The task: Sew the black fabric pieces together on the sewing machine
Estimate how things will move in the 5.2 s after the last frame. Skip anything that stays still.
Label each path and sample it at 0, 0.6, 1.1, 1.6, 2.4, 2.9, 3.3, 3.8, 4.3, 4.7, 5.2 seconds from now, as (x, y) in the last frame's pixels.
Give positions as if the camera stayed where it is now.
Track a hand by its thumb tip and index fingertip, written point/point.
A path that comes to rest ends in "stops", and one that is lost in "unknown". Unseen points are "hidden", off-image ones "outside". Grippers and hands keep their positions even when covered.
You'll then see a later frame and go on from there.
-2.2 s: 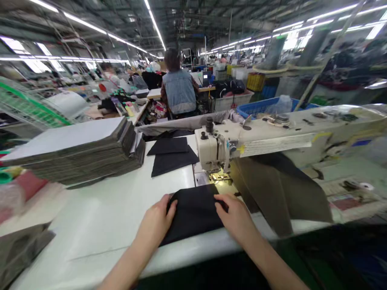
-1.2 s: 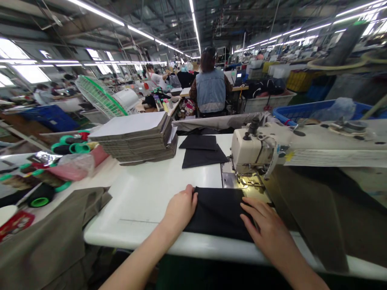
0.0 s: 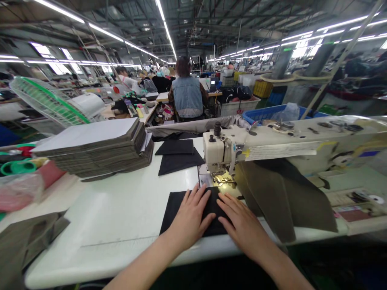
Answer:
black and olive fabric piece: (195, 212) (194, 199) (192, 198) (190, 179) (185, 170) (182, 175) (179, 166) (191, 199) (192, 203) (193, 198) (193, 196)
left hand: (210, 214)/(208, 194) (211, 204)/(214, 185) (207, 211)/(219, 203) (201, 200)/(216, 196) (205, 187)/(212, 180) (197, 188)/(201, 177) (172, 168)/(176, 156) (184, 205)/(193, 188) (205, 204)/(209, 188) (210, 203)/(214, 186) (209, 201)/(216, 188)
right hand: (224, 216)/(217, 201) (219, 206)/(215, 193) (225, 213)/(217, 204) (221, 198)/(216, 196) (222, 203)/(214, 197) (221, 204)/(215, 198) (220, 205)/(214, 199) (208, 196)/(202, 187) (220, 208)/(213, 195) (220, 204)/(213, 192) (229, 211)/(220, 197)

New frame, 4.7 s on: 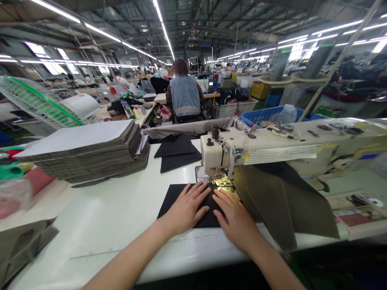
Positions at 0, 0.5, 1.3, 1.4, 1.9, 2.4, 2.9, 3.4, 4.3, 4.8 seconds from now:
black and olive fabric piece: (190, 205) (190, 203) (187, 191) (187, 188) (184, 177) (182, 173) (182, 169) stops
black and olive fabric piece: (299, 199) (299, 199) (290, 197) (289, 196) (287, 197) (284, 199) (281, 189) (277, 189) (197, 239) (196, 248)
left hand: (208, 208)/(212, 190) (206, 207)/(214, 192) (211, 220)/(221, 210) (211, 216)/(220, 206) (208, 200)/(215, 190) (207, 192)/(214, 184) (206, 181)/(209, 175) (270, 213)/(279, 200) (167, 260)/(188, 244) (155, 273)/(183, 260)
right hand: (218, 210)/(212, 197) (228, 217)/(218, 203) (297, 236)/(289, 223) (300, 234)/(293, 220) (297, 231)/(287, 226) (293, 230)/(286, 231) (316, 210)/(311, 208) (283, 219)/(278, 214) (262, 269)/(233, 239) (230, 264)/(224, 217)

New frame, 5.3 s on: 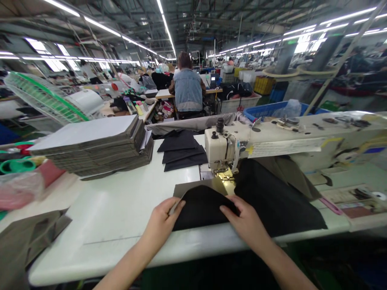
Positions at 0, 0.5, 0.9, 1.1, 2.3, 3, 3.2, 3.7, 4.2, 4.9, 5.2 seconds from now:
black and olive fabric piece: (203, 206) (203, 213) (202, 212) (202, 212) (194, 205) (193, 197) (192, 195) (190, 183) (186, 171) (176, 176) (175, 164)
left hand: (181, 201)/(182, 211) (181, 208)/(179, 213) (180, 207)/(179, 210) (180, 206)/(179, 210) (212, 205)/(218, 189) (211, 198)/(217, 183) (210, 199)/(218, 187) (210, 203)/(222, 200) (203, 181)/(215, 179) (196, 182)/(203, 175) (162, 159)/(160, 148)
right hand: (222, 205)/(218, 199) (225, 208)/(220, 208) (223, 205)/(218, 204) (224, 206)/(219, 205) (221, 203)/(215, 197) (222, 198)/(216, 191) (223, 200)/(217, 195) (224, 200)/(219, 197) (221, 193)/(218, 187) (221, 200)/(218, 192) (222, 200)/(218, 193)

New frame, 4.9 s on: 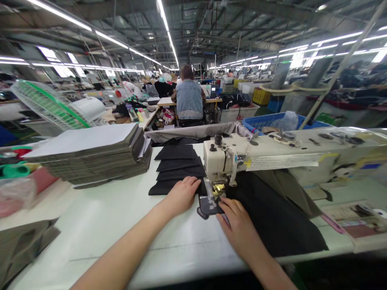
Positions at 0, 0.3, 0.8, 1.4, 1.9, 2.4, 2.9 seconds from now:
black and olive fabric piece: (174, 186) (174, 174) (186, 201) (192, 218) (190, 222) (191, 211) (192, 207)
left hand: (194, 193)/(202, 185) (161, 169)/(159, 157) (158, 189)/(155, 174) (189, 221)/(193, 199) (201, 226)/(204, 204) (210, 217)/(215, 197) (209, 215)/(214, 196)
right hand: (220, 213)/(216, 205) (220, 214)/(217, 206) (222, 213)/(217, 206) (197, 214)/(192, 197) (220, 226)/(214, 212) (221, 215)/(215, 204) (222, 214)/(215, 202)

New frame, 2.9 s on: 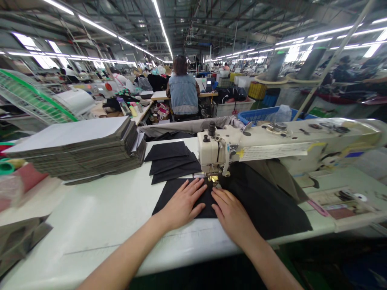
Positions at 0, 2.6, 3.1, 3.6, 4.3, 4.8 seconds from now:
black and olive fabric piece: (186, 198) (172, 165) (175, 167) stops
black and olive fabric piece: (264, 204) hidden (237, 226) (213, 242) (202, 228) (195, 230)
left hand: (203, 206)/(208, 187) (194, 170)/(200, 164) (215, 243)/(213, 207) (149, 281)/(171, 243) (175, 219)/(181, 219) (168, 225)/(169, 227)

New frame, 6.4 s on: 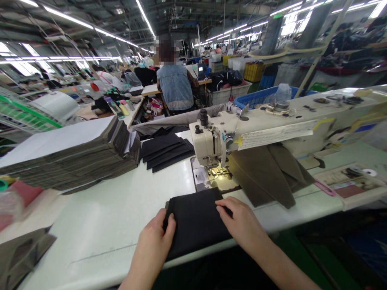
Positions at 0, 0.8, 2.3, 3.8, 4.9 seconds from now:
black and olive fabric piece: (196, 222) (198, 224) (188, 198) (179, 174) (175, 170)
left hand: (171, 216)/(170, 225) (168, 214)/(168, 219) (206, 200)/(209, 181) (196, 189)/(209, 182) (196, 181)/(208, 175)
right hand: (220, 206)/(214, 205) (220, 213)/(215, 209) (212, 192)/(207, 186) (213, 186)/(210, 182) (214, 196)/(208, 189)

